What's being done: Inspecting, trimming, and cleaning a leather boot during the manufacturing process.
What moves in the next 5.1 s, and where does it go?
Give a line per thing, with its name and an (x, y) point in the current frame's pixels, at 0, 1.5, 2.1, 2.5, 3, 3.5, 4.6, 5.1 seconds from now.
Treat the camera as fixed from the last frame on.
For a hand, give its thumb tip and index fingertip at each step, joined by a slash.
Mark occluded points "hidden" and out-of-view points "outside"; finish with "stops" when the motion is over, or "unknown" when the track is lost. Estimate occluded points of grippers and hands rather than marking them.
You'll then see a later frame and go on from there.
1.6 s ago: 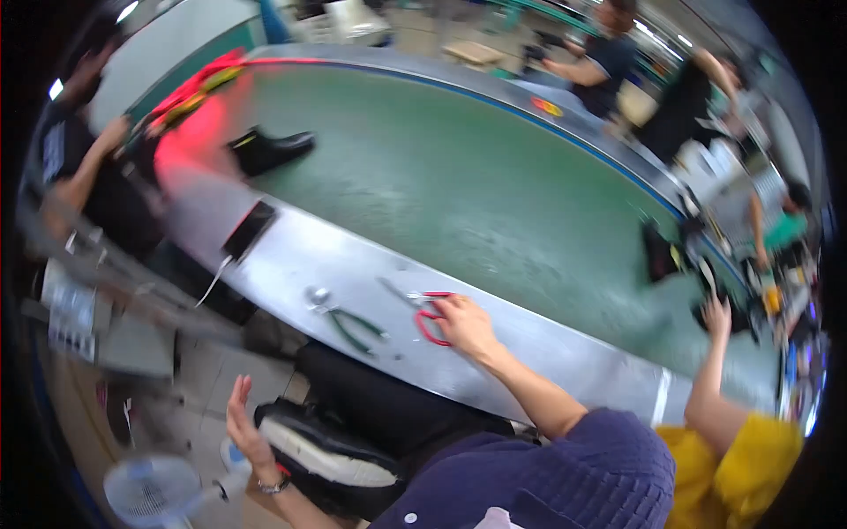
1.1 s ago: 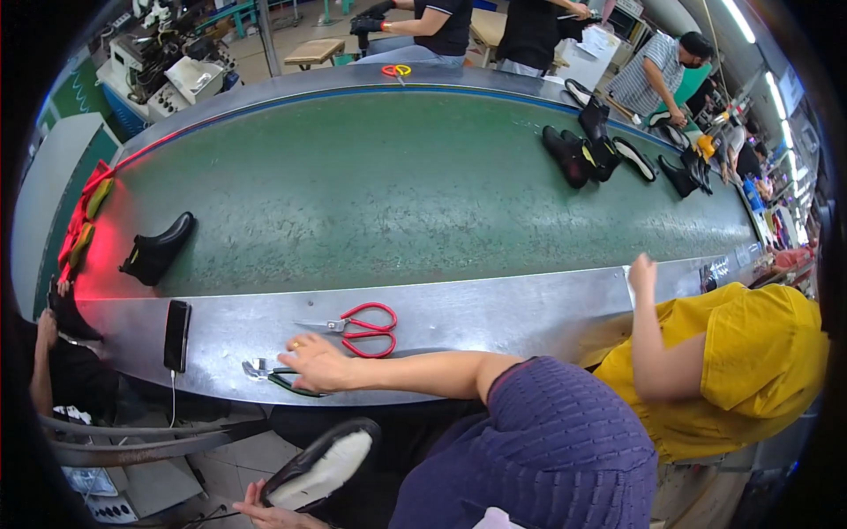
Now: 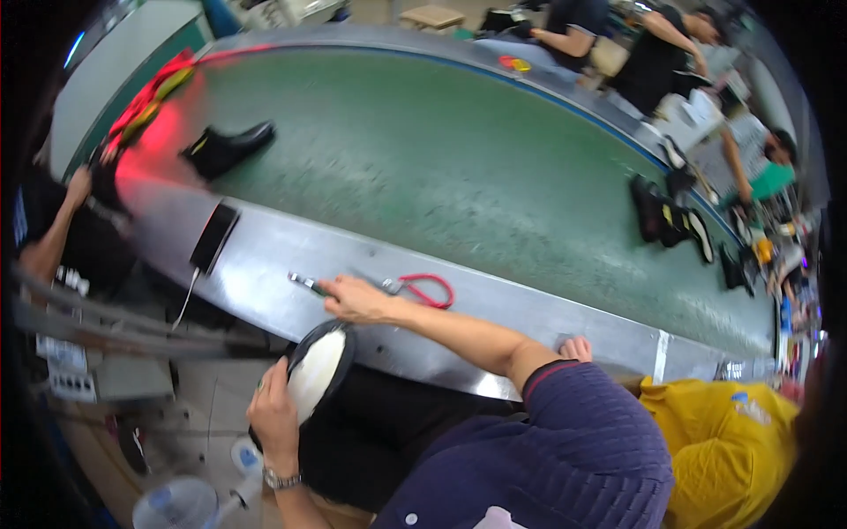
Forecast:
black leather ankle boot with white underside: (315, 373) (256, 365) (251, 365) (263, 367) (264, 367) (265, 367) (270, 335) (271, 342)
green-handled lasting pliers: (315, 286) (407, 320) (397, 333) (392, 336) (392, 329) (388, 335) (374, 344) (316, 348)
left hand: (278, 386)/(280, 365) (226, 341)/(228, 354) (222, 338)/(218, 332) (234, 334)/(232, 351) (237, 354)/(237, 334) (251, 345)/(247, 327) (252, 332)/(251, 330) (248, 327)/(249, 331)
right hand: (325, 306)/(320, 295) (396, 333)/(393, 320) (385, 343)/(386, 334) (379, 347)/(382, 340) (379, 343)/(385, 337) (372, 350)/(378, 343) (362, 360)/(364, 348) (310, 374)/(303, 356)

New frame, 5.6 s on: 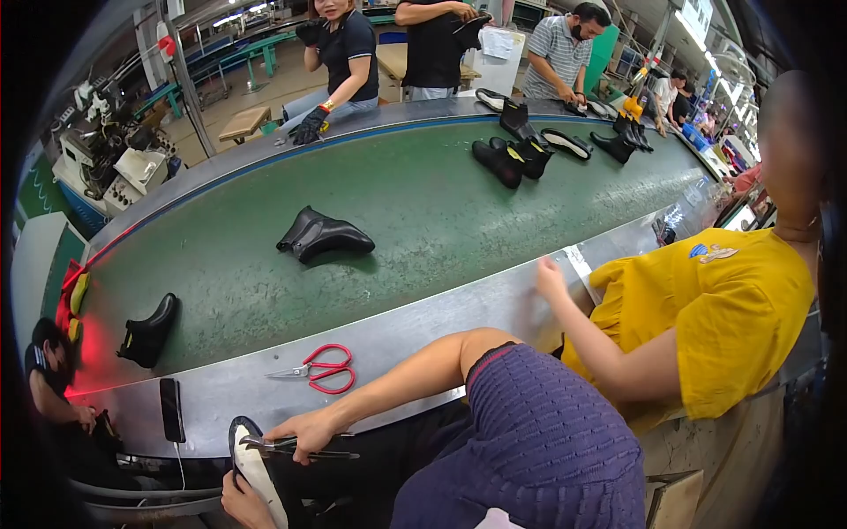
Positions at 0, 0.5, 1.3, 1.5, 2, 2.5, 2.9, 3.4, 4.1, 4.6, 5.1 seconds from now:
black leather ankle boot with white underside: (258, 472) (263, 479) (276, 481) (277, 479) (283, 477) (280, 480) stops
green-handled lasting pliers: (281, 446) (267, 454) (267, 447) (270, 449) (286, 446) (275, 439) (253, 448) (252, 432) (255, 450) (259, 453) (251, 479)
left hand: (235, 478)/(230, 476) (291, 481)/(229, 476) (304, 464)/(237, 481) (302, 468)/(239, 477) (305, 471)/(254, 475) (300, 464)/(262, 469) (299, 463)/(263, 469) (297, 459)/(261, 465) (291, 460)/(268, 469) (302, 481)/(260, 485) (298, 482)/(267, 488)
right hand: (302, 461)/(262, 446) (296, 469)/(259, 457) (288, 443)/(257, 444) (293, 454)/(258, 449) (310, 444)/(269, 444) (293, 419)/(257, 440) (266, 447)/(231, 440) (265, 439)/(233, 423) (275, 448)/(236, 443) (282, 450)/(245, 446) (279, 471)/(233, 476)

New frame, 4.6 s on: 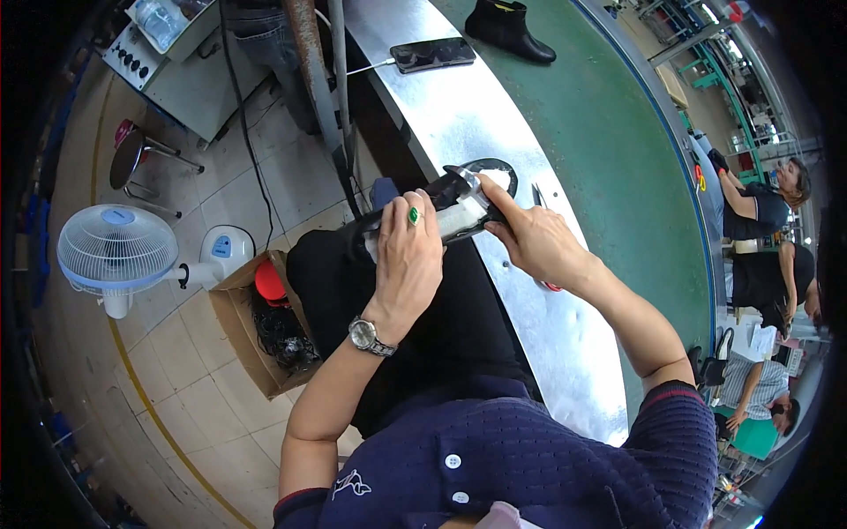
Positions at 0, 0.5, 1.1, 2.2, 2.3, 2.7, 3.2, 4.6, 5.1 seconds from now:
black leather ankle boot with white underside: (439, 216) (432, 213) (431, 210) (393, 307) (371, 313) (380, 311) (388, 306) stops
green-handled lasting pliers: (479, 193) (451, 189) (442, 201) (466, 281) (442, 298) (385, 327) (402, 337) (366, 274) (363, 306)
left hand: (434, 243)/(422, 190) (433, 239)/(422, 202) (416, 246)/(396, 199) (406, 332)/(344, 287) (368, 325)/(339, 304) (360, 334)/(353, 328) (348, 303)/(378, 274) (371, 299)/(374, 261) (383, 324)/(381, 277)
right hand: (494, 226)/(484, 174) (473, 228)/(454, 163) (469, 239)/(445, 176) (466, 303)/(452, 255) (452, 322)/(429, 274) (429, 347)/(381, 303) (440, 353)/(390, 318) (404, 286)/(349, 255) (401, 321)/(346, 284)

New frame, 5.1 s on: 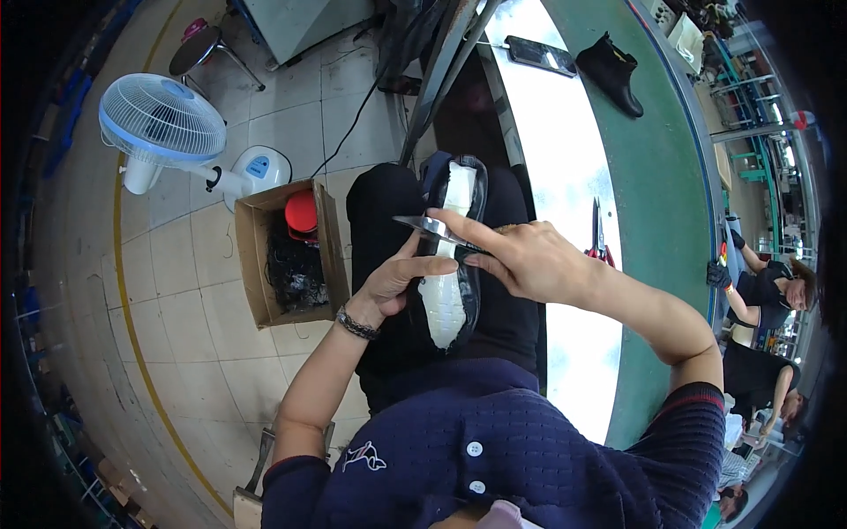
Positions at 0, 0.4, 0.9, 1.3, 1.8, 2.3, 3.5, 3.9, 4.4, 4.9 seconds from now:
black leather ankle boot with white underside: (450, 254) (449, 250) (453, 248) (452, 246) (454, 249) (453, 250) (424, 238) (401, 242) (620, 191) (623, 213)
green-handled lasting pliers: (447, 234) (480, 284) (472, 292) (427, 282) (449, 256) (443, 364) (459, 249) (570, 289) (631, 307) (646, 293)
left hand: (448, 264)/(448, 225) (392, 258)/(440, 246) (436, 278)/(443, 252) (444, 296)/(453, 269) (428, 278)/(416, 237) (457, 334)/(427, 248) (407, 263)/(415, 238) (395, 233)/(409, 241) (592, 258)/(610, 147) (595, 268)/(630, 166)
right hand: (475, 262)/(441, 206) (511, 293)/(457, 274) (512, 274)/(444, 271) (475, 290)/(417, 255) (477, 283)/(438, 230) (472, 348)/(406, 360) (476, 275)/(441, 224) (582, 286)/(560, 276) (626, 303)/(626, 289) (649, 275)/(631, 298)

